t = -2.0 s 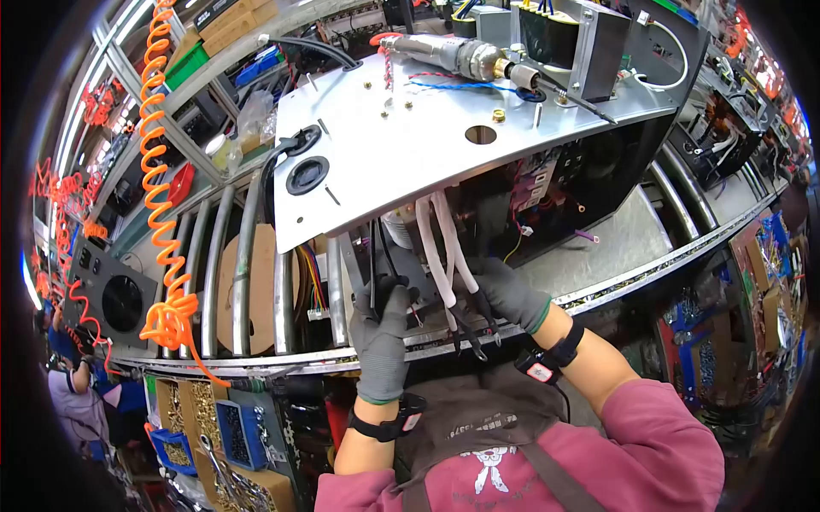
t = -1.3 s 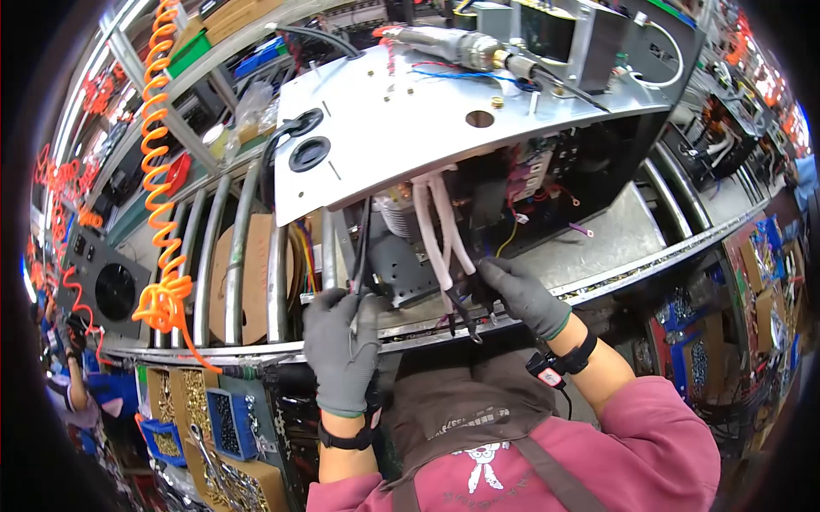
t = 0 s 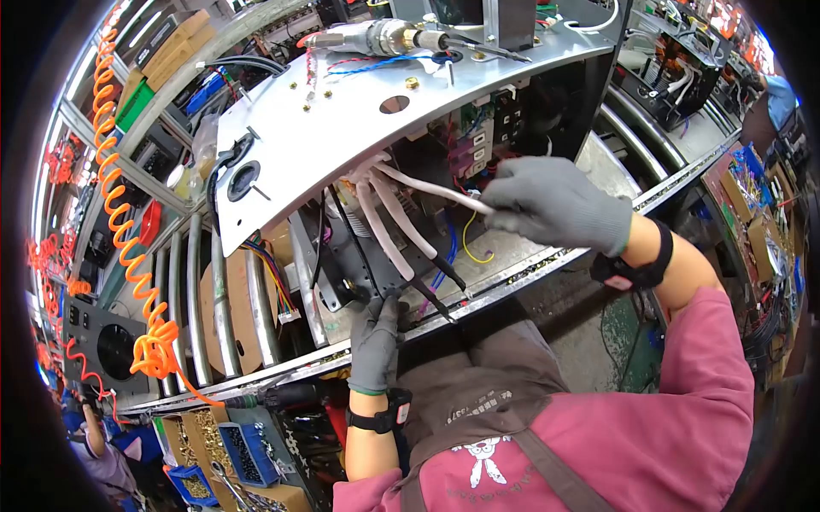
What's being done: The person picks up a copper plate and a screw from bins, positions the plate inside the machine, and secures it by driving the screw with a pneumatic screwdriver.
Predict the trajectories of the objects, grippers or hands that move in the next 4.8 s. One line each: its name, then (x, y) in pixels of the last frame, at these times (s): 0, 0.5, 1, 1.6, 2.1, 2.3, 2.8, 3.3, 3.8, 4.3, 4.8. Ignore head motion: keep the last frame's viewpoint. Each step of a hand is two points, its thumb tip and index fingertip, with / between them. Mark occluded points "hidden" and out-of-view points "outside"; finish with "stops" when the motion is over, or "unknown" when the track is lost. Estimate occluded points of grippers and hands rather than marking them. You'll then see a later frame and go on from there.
long white sleeved cable: (436, 191) (434, 202) (450, 216) stops
thick white cable with black end: (407, 228) (407, 228) (402, 240) (371, 241) (362, 220) (364, 224) (377, 223) (376, 211) (376, 197) (387, 198) (387, 198)
thick white cable with ring lug: (389, 250) (389, 250) (389, 250) (389, 250) (389, 250) (389, 250) (389, 250) (389, 250) (389, 250) (374, 266) (365, 201)
left hand: (390, 297)/(398, 292) (378, 333)/(367, 325) (376, 241)/(385, 229) (416, 260)/(397, 235) (367, 214)/(340, 196) (397, 236)/(351, 201) (390, 218)/(381, 181) (368, 179)/(349, 153) (367, 184)/(371, 163) (399, 305)/(396, 267) (332, 195)/(308, 166)
right hand: (498, 225)/(499, 208) (475, 261)/(472, 247) (466, 302)/(450, 292) (422, 270)/(414, 254) (400, 257)/(386, 227) (394, 249)/(384, 221) (392, 233)/(384, 196) (380, 222)/(385, 189) (440, 317)/(424, 325) (437, 387)/(437, 381) (368, 238)/(364, 233)

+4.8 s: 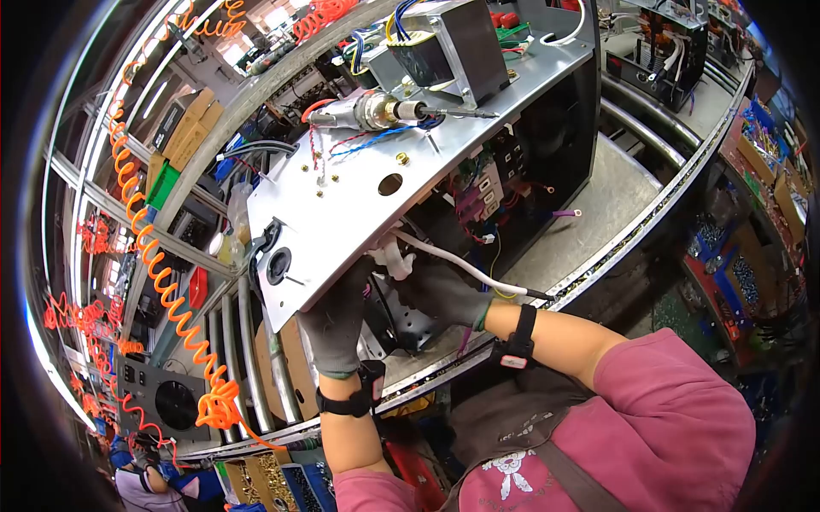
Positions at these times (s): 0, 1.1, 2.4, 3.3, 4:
thick white cable with ring lug: (388, 262) (428, 242) hidden hidden hidden
left hand: (355, 265)/(330, 243) (417, 240)/(388, 206) (412, 249)/(392, 240) (272, 487)/(261, 476) (262, 483)/(250, 476)
right hand: (399, 291)/(396, 286) (433, 272)/(424, 262) (441, 266)/(427, 247) (447, 339)/(435, 329) (358, 493)/(347, 490)

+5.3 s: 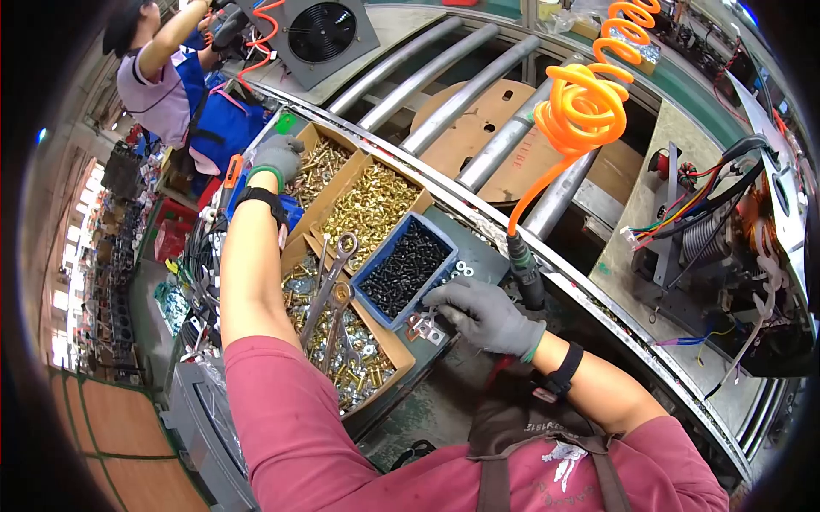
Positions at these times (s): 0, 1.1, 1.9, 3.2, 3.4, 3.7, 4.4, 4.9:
long white sleeved cable: (746, 346) (746, 346) (746, 346) (746, 346) (746, 346) (746, 346) (746, 330) (764, 351)
blue wire with purple terminal: (688, 340) (688, 340) (688, 340) (688, 340) (688, 340) (688, 340) (733, 340) (716, 369)
small copper plate: (419, 325) (476, 344) (525, 350) hidden hidden hidden hidden hidden
left hand: (296, 165)/(301, 154) (353, 399)/(343, 389) (282, 357)/(285, 358) (254, 263)/(253, 255) (441, 363)/(433, 345) (669, 394)/(668, 380) (693, 361)/(691, 350) (682, 362)/(691, 340)
right hand: (444, 312)/(431, 302) (478, 313)/(471, 335) (519, 300)/(498, 326) (567, 334)/(555, 344) (590, 355)/(576, 352) (678, 354)/(675, 345) (718, 362)/(719, 356) (701, 368)/(711, 352)

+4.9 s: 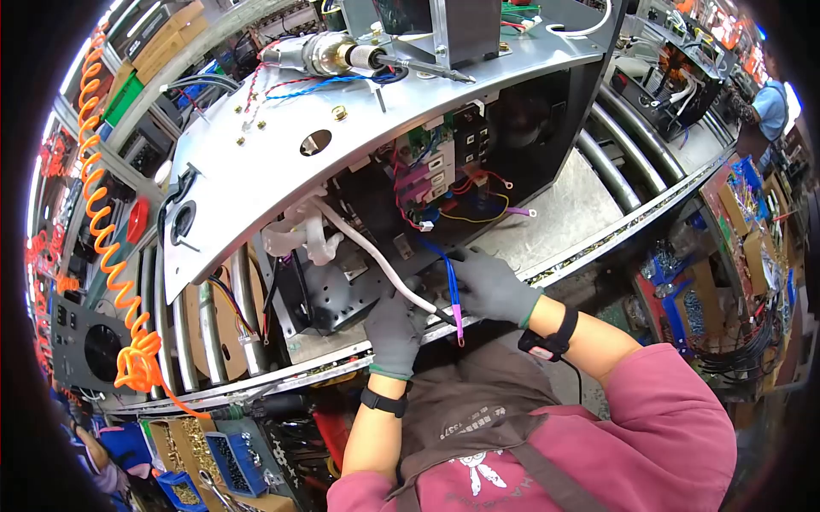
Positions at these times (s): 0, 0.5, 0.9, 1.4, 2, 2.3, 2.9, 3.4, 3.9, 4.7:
thin black cable: (302, 284) (302, 284) (302, 284) (302, 284) (302, 284) (302, 284) (318, 283) (323, 273) hidden hidden
blue wire with purple terminal: (451, 275) (451, 275) (451, 275) (457, 223) (437, 270) stops
brass screw: hidden hidden hidden hidden (386, 364) (373, 335) (386, 288) (373, 294) (383, 270) (395, 276)
left hand: (431, 305)/(416, 283) (426, 307)/(408, 288) (424, 311)/(414, 291) (427, 312)/(424, 302) (363, 356)/(366, 321) (317, 357)/(310, 351) (364, 316)/(360, 295) (367, 300)/(368, 283) (373, 268)/(357, 248) (373, 291)/(387, 280)
right hand: (452, 286)/(445, 263) (475, 281)/(464, 255) (461, 276)/(448, 258) (491, 239)/(481, 222) (386, 372)/(373, 351) (365, 354)/(358, 336) (394, 298)/(392, 289) (377, 301)/(379, 287) (387, 278)/(386, 264) (400, 287)/(401, 268)

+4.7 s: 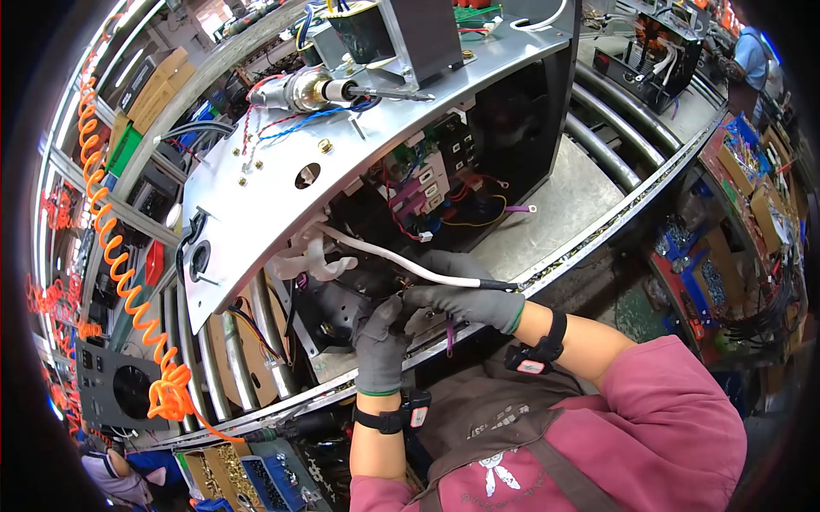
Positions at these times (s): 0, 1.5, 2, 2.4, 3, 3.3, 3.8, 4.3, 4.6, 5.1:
left hand: (385, 303)/(398, 291) (414, 314)/(403, 305) (413, 311)/(402, 298) (359, 315)/(344, 305) (341, 274)/(316, 245) (331, 272)/(329, 257) (352, 282)/(342, 267) (356, 278)/(329, 259) (346, 269)/(331, 243) (357, 258)/(342, 244)
right hand: (409, 296)/(409, 279) (408, 286)/(408, 289) (412, 284)/(408, 287) (418, 308)/(407, 295) (401, 300)/(394, 288) (386, 290)/(373, 277) (369, 275)/(352, 259) (361, 303)/(349, 282) (364, 296)/(352, 278) (364, 268)/(352, 249)

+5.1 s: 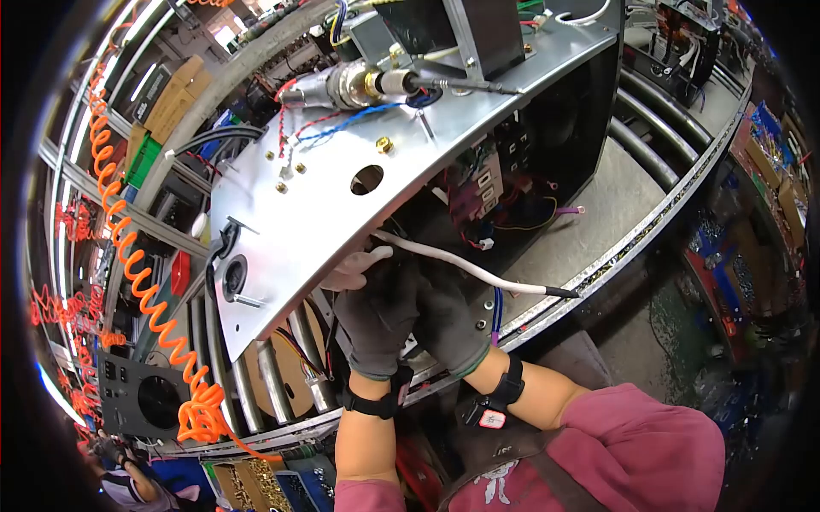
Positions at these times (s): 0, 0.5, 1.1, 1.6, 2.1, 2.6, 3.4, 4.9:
left hand: (409, 269)/(393, 254) (416, 263)/(401, 257) (384, 259)/(369, 245) (389, 257)/(378, 242) (388, 261)/(376, 245) (396, 255)/(383, 250) (404, 279)/(380, 254) (389, 280)/(376, 263)
right hand: (416, 280)/(401, 259) (408, 289)/(403, 280) (418, 283)/(405, 263) (401, 290)/(391, 264) (414, 274)/(382, 264) (410, 279)/(381, 264) (403, 277)/(394, 276) (418, 304)/(408, 276)

